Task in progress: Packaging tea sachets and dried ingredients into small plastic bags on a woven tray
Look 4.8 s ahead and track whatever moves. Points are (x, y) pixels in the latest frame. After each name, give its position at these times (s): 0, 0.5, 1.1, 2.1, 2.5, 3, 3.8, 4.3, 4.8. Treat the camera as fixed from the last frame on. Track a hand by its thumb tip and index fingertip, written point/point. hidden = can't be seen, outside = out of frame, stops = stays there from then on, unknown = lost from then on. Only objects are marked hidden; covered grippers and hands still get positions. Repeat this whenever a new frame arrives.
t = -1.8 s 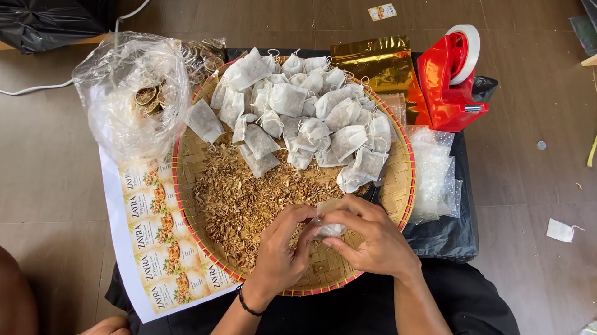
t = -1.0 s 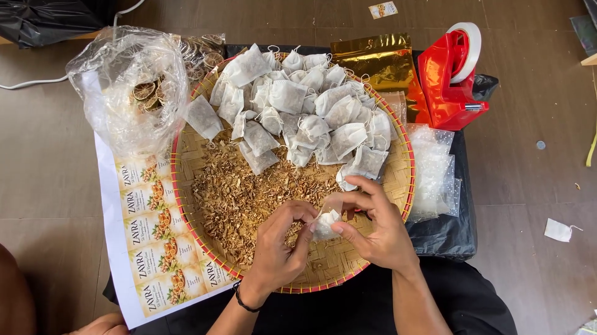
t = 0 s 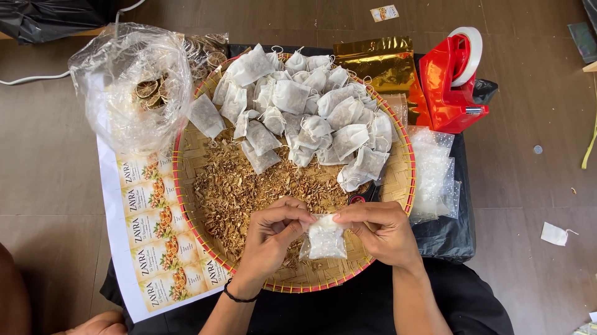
clear packet with tea sachet and citrus slice: (324, 238) (322, 233) (322, 225) stops
strip of clear tape: hidden hidden hidden hidden hidden (468, 104) (469, 116) stops
left hand: (307, 224)/(312, 221) (303, 218)/(310, 222) (315, 225)/(312, 199) (315, 223)/(320, 208) stops
right hand: (350, 224)/(337, 220) (351, 240)/(332, 224) (333, 230)/(335, 221) (482, 102)/(475, 100) (466, 100)/(464, 104) (486, 99)/(480, 103) (494, 121)/(484, 117) (474, 120)/(471, 118) (466, 121)/(467, 128)

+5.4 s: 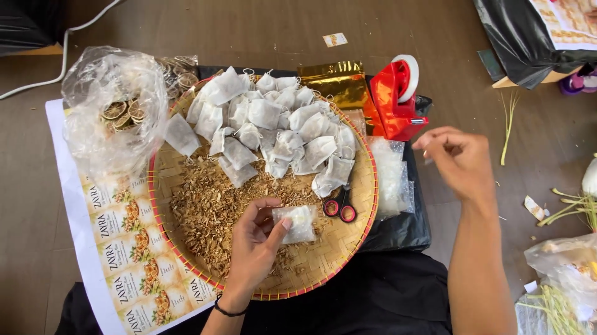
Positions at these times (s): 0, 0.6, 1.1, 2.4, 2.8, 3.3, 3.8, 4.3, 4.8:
strip of clear tape: (420, 152) (295, 224) (300, 227) (301, 224) hidden hidden hidden hidden hidden
left hand: (290, 225)/(283, 202) (288, 232)/(288, 228) (290, 232)/(300, 225) (287, 225)/(292, 224) (289, 226)/(292, 227) (288, 231)/(291, 233) (289, 229)/(291, 232) (288, 229)/(292, 233) (286, 229)/(288, 236)
right hand: (426, 142)/(426, 158) (310, 246)/(317, 243) (314, 243)/(317, 243) (318, 228)/(319, 230) (320, 232)/(316, 232) (321, 233)/(318, 231) (321, 231)/(318, 229) stops

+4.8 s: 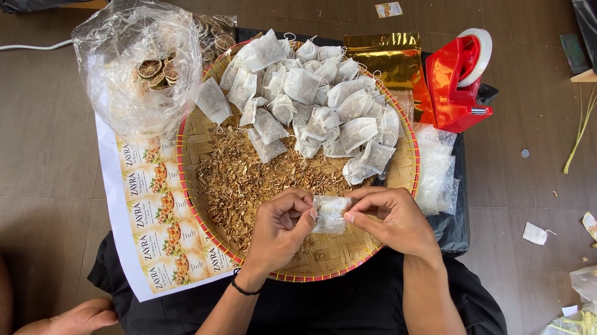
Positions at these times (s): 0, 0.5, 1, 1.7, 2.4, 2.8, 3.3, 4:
clear packet with tea sachet and citrus slice: (330, 214) (329, 215) (331, 216) (334, 205) (331, 212) (331, 218) (329, 212) (319, 203)
left hand: (315, 215)/(316, 222) (314, 214)/(310, 221) (310, 210)/(296, 202) (299, 201)/(300, 201) (311, 210)/(313, 213) (313, 213)/(314, 211) (313, 206)/(315, 209) (302, 202)/(298, 209)
right hand: (351, 217)/(350, 219) (346, 218)/(351, 218) (352, 215)/(368, 199) (354, 213)/(372, 200) (350, 217)/(367, 205) (351, 220)/(365, 202) (348, 217)/(363, 204) (363, 196)/(375, 190)

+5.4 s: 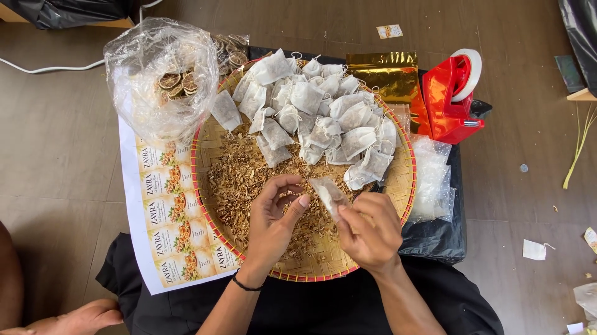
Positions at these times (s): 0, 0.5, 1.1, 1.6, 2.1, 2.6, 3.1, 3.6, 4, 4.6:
clear packet with tea sachet and citrus slice: (330, 198) (316, 199) (234, 167) (236, 175) (241, 177) (241, 177) (242, 170) (233, 171) (225, 176) (225, 176)
white tea sachet: (225, 111) (225, 111) (225, 111) (225, 111) (231, 105) (250, 105) (254, 114) stops
left hand: (308, 197)/(306, 181) (307, 212)/(301, 203) (227, 172)/(218, 163) (237, 176)/(221, 163) (229, 124)/(234, 119) (250, 115)/(248, 111) (248, 183)/(227, 159) (244, 183)/(224, 141) (353, 233)/(349, 219) (341, 229)/(337, 222)
right hand: (337, 203)/(337, 208) (316, 226)/(313, 219) (339, 211)/(333, 206) (347, 204)/(344, 196) (349, 196)/(345, 194) (351, 194)/(343, 193) (349, 193)/(342, 192) (372, 186)/(368, 184) (368, 193)/(366, 183) (430, 181)/(444, 161)

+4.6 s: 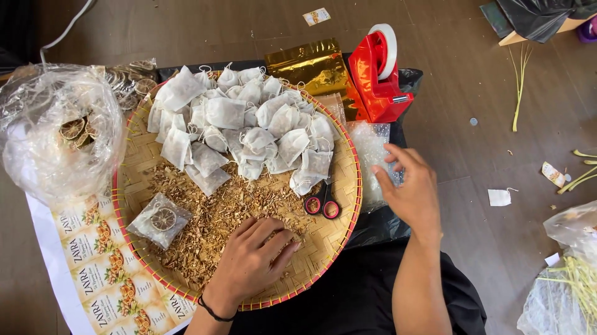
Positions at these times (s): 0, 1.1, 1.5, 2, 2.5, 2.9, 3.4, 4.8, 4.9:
small clear dotted plastic bag: (378, 163) (384, 165) (384, 166) (384, 167) (385, 181) (412, 168) (404, 167) (274, 234) (276, 218)
left hand: (295, 244)/(289, 238) (293, 242)/(289, 240) (293, 242)/(289, 239) (293, 241)/(289, 238) (294, 242)/(290, 239) (295, 241)/(290, 239) (295, 242)/(291, 238) (250, 221)/(254, 216) (252, 229)/(250, 204)
right hand: (376, 171)/(384, 148) (410, 154)/(407, 154) (407, 154)/(407, 154) (404, 160)/(398, 149) (377, 192)/(369, 179) (401, 168)/(378, 161) (393, 171)/(383, 164) (291, 214)/(286, 211) (300, 206)/(297, 200)

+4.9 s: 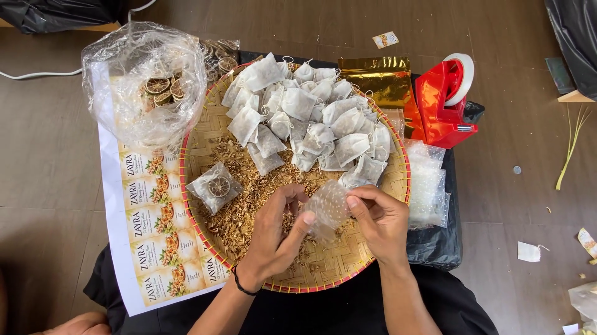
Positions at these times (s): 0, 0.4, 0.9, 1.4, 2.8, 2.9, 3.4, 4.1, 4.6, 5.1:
small clear dotted plastic bag: (327, 208) (323, 200) (320, 220) (314, 226) (321, 219) (321, 222) (314, 219) (305, 207) stops
white tea sachet: (370, 169) (370, 169) (370, 169) (370, 169) (370, 169) (370, 169) (370, 169) (370, 169) (364, 171) (370, 190)
left hand: (311, 212)/(307, 190) (297, 205)/(298, 186) (298, 208)/(302, 191) (302, 209)/(298, 189) (303, 240)/(325, 212) (302, 241)/(328, 212) (302, 239)/(317, 211) (303, 220)/(309, 199) (308, 222)/(305, 203) (313, 224)/(310, 203)
right hand: (350, 203)/(348, 197) (338, 215)/(348, 194) (333, 221)/(339, 200) (320, 222)/(313, 209) (318, 238)/(317, 223) (318, 240)/(314, 235) (314, 243)/(311, 215) (374, 191)/(361, 178) (369, 177)/(363, 168) (381, 197)/(383, 191)

